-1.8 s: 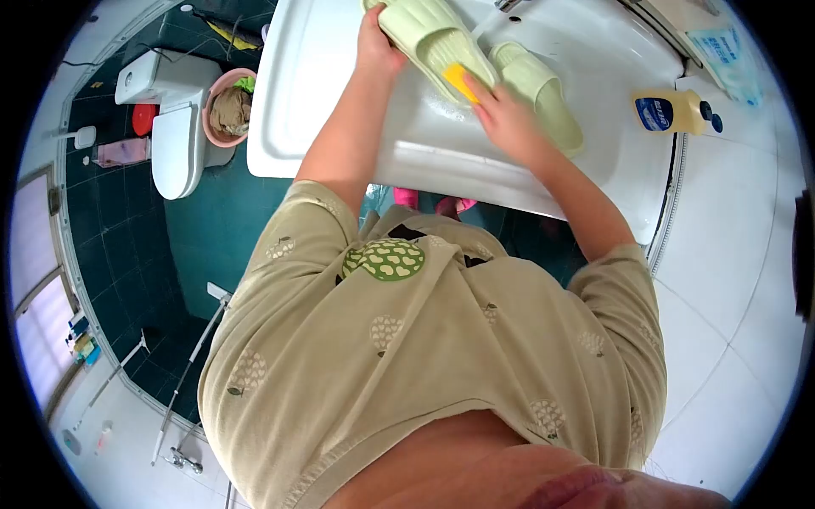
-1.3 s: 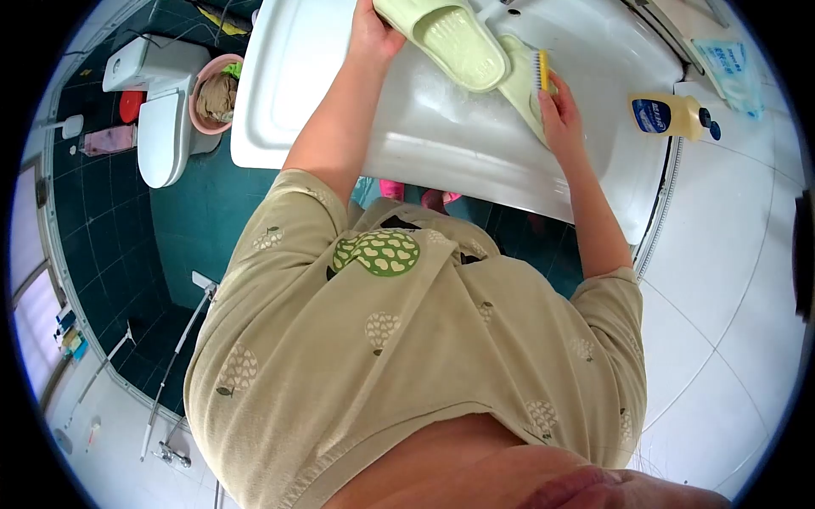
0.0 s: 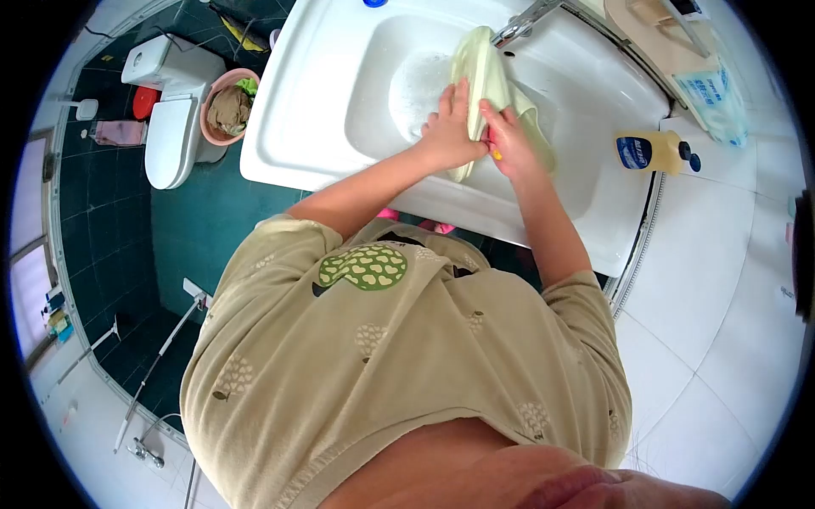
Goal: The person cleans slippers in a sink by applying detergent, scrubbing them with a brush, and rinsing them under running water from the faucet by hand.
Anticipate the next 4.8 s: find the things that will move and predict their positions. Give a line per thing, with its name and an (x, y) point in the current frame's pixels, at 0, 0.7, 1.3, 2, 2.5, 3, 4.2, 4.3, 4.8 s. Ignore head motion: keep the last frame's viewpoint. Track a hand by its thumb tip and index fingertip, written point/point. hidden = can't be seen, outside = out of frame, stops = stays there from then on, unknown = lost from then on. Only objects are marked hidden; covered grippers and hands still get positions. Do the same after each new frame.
pale green slipper: (479, 89) (390, 72) (312, 63) (300, 69) stops
pale green slipper: (531, 127) (531, 127) (501, 105) (498, 125) (478, 122) (452, 99) (467, 87) (484, 90) (493, 123)
yellow and red scrub brush: (495, 153) (495, 126) (493, 138) (549, 121) (517, 110) (509, 118) stops
yellow detergent bottle with blue cap: (652, 151) (652, 151) (652, 151) (652, 151) (652, 151) (652, 151) (652, 151) (652, 151) (650, 133)
left hand: (486, 143)/(460, 80) (367, 88)/(358, 52) (283, 80)/(280, 55) (355, 80)/(340, 52) (458, 106)/(437, 90) (456, 101)/(441, 85) (458, 90)/(442, 80) (458, 89)/(444, 82) (460, 94)/(454, 89)
right hand: (483, 109)/(481, 105) (496, 150)/(502, 126) (508, 146)/(513, 128) (534, 138)/(526, 127) (510, 124)/(504, 129) outside (553, 22)/(561, 19) (581, 67)/(592, 63) (636, 133)/(653, 131)

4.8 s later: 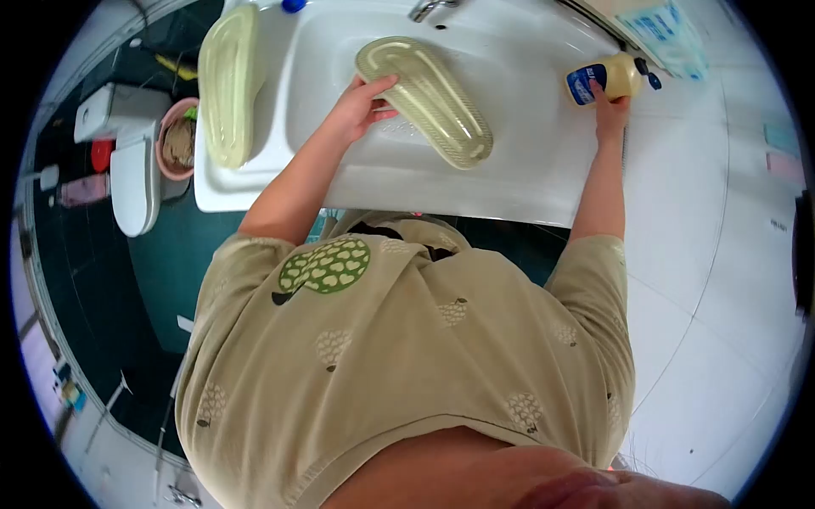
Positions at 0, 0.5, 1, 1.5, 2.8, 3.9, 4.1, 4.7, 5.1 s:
pale green slipper: (427, 101) (428, 102) (420, 106) (424, 104) (380, 91) (393, 117) (396, 102) (403, 117) (416, 137)
yellow and red scrub brush: (449, 90) (449, 90) (449, 90) (449, 90) (449, 90) (401, 95) (394, 56) (386, 40) (394, 32)
yellow detergent bottle with blue cap: (607, 79) (516, 70) (483, 68) (490, 85) (615, 126) stops
left hand: (395, 76)/(390, 73) (396, 76)/(393, 75) (395, 77)/(395, 76) (396, 76)/(392, 73) (350, 51)/(361, 54) (377, 63)/(381, 64) (385, 63)/(385, 60) (392, 90)/(388, 58) (408, 111)/(409, 77)
right hand: (593, 82)/(611, 77) (558, 74)/(525, 48) (516, 61)/(498, 50) (520, 81)/(503, 68) (458, 96)/(457, 77) (414, 116)/(409, 95) (407, 78)/(404, 57) (403, 60)/(400, 39) (406, 53)/(406, 32)

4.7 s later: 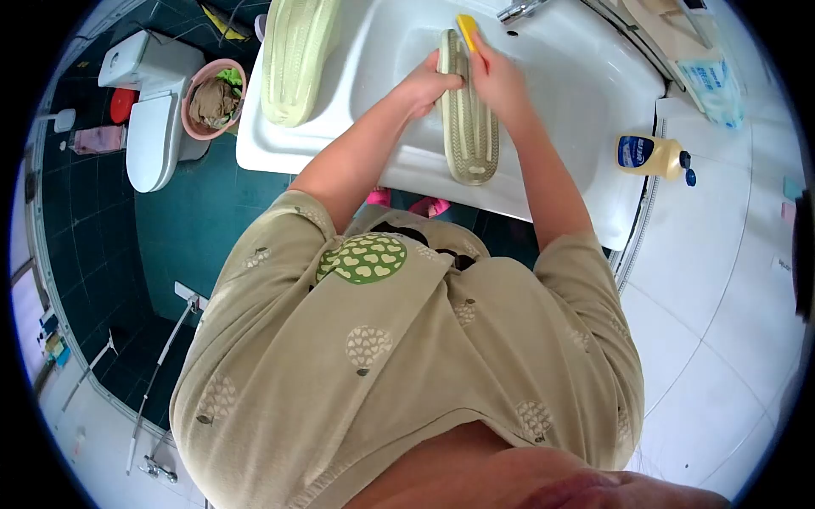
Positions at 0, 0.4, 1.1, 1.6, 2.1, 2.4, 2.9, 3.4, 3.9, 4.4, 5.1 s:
pale green slipper: (469, 112) (481, 134) (468, 127) (467, 129) (468, 131) (484, 90) (483, 96) (487, 89) (513, 100) (494, 107) (500, 111)
yellow and red scrub brush: (470, 36) (477, 30) (483, 62) (470, 85) (493, 70) (511, 66) (491, 36) (512, 44) (473, 67) (504, 86) (583, 86)
left hand: (465, 84)/(462, 53) (480, 107)/(480, 76) (472, 103)/(475, 73) (472, 104)/(482, 79) (475, 103)/(487, 78) (470, 63)/(466, 47) (470, 75)/(472, 52) (474, 76)/(475, 55) (469, 104)/(474, 90) (471, 102)/(478, 85) (478, 111)/(471, 65)
right hand: (481, 59)/(480, 38) (484, 53)/(485, 33) (489, 81)/(489, 58) (491, 104)/(486, 76) (504, 94)/(502, 66) (516, 86)/(521, 53) (479, 57)/(484, 29) (502, 59)/(512, 35) (488, 86)/(495, 61) (501, 102)/(506, 78) (563, 86)/(565, 76)

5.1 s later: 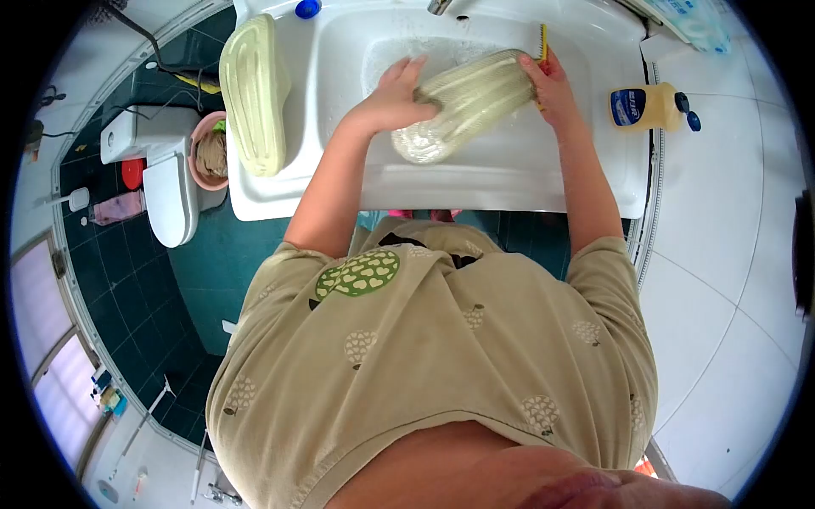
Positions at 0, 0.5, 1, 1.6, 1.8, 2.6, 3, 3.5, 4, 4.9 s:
pale green slipper: (465, 104) (402, 117) (409, 121) (404, 125) (404, 121) (402, 117) (402, 120) (405, 119) (418, 93) (470, 99)
yellow and red scrub brush: (544, 51) (468, 63) (452, 61) (421, 69) (435, 61) (460, 51) (449, 54) (453, 54) (484, 40) (407, 58)
left hand: (438, 113)/(423, 66) (441, 120)/(419, 58) (437, 103)/(411, 66) (432, 98)/(408, 49) (430, 97)/(408, 46) (426, 97)/(399, 51) (429, 98)/(405, 44) (433, 98)/(407, 38) (442, 67)/(405, 34) (436, 80)/(433, 67)
right hand: (523, 58)/(526, 46) (478, 82)/(479, 60) (456, 83)/(450, 59) (441, 86)/(433, 60) (444, 82)/(437, 56) (463, 78)/(461, 56) (453, 77)/(448, 53) (447, 77)/(442, 53) (469, 58)/(486, 37) (417, 68)/(418, 47)

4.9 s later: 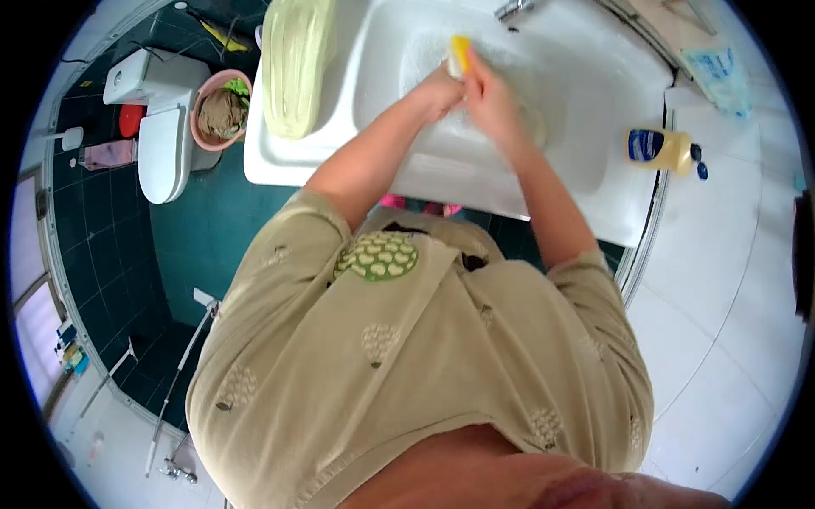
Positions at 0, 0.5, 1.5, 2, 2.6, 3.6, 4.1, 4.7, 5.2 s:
pale green slipper: (509, 108) (506, 100) (486, 78) (503, 78) (489, 75) (495, 74) (490, 72) (482, 72) (484, 80)
yellow and red scrub brush: (461, 55) (451, 53) (486, 56) (469, 64) (531, 78) (476, 66) (472, 66) (465, 75) (529, 78)
left hand: (483, 83)/(481, 69) (474, 79)/(475, 66) (437, 42)/(453, 48) (449, 51)/(468, 59) (440, 45)/(457, 56) (433, 43)/(452, 52) (429, 45)/(445, 55) (412, 46)/(430, 57) (464, 76)/(452, 64)
right hand: (470, 67)/(473, 47) (460, 68)/(465, 45) (481, 76)/(490, 53) (475, 88)/(476, 61) (517, 90)/(525, 71) (482, 89)/(488, 64) (484, 89)/(491, 67) (479, 97)/(480, 70) (520, 91)/(529, 75)

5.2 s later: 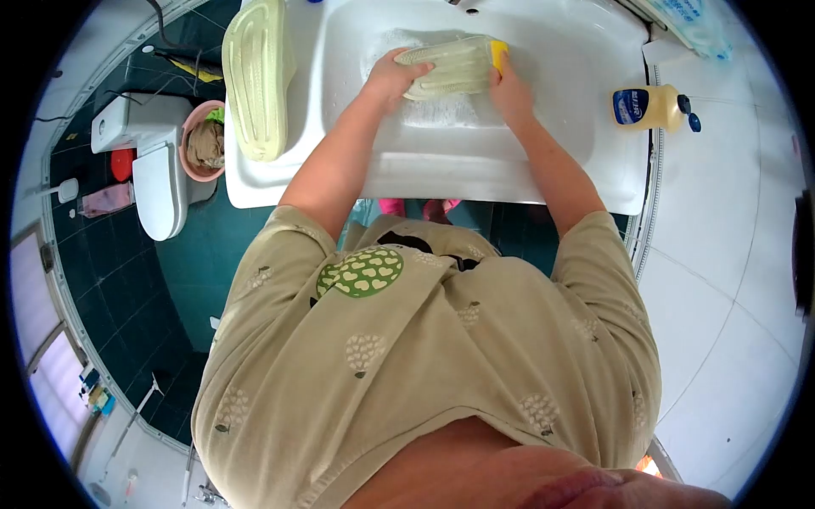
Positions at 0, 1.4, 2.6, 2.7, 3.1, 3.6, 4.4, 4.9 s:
pale green slipper: (450, 67) (453, 71) (423, 90) (422, 94) (420, 91) (449, 75) (445, 68) (445, 60)
yellow and red scrub brush: (498, 57) (509, 62) (456, 62) (417, 85) (410, 84) (512, 62) (511, 72) (410, 54)
left hand: (428, 67)/(416, 57) (418, 64)/(405, 59) (411, 92)/(409, 80) (409, 96)/(406, 82) (405, 101)/(403, 85) (417, 86)/(404, 70) (403, 57)/(411, 68) (382, 45)/(412, 48)
right hand: (491, 72)/(498, 54) (504, 78)/(509, 57) (459, 84)/(456, 61) (446, 92)/(440, 68) (433, 94)/(425, 70) (507, 69)/(511, 54) (508, 75)/(515, 69) (431, 74)/(433, 45)

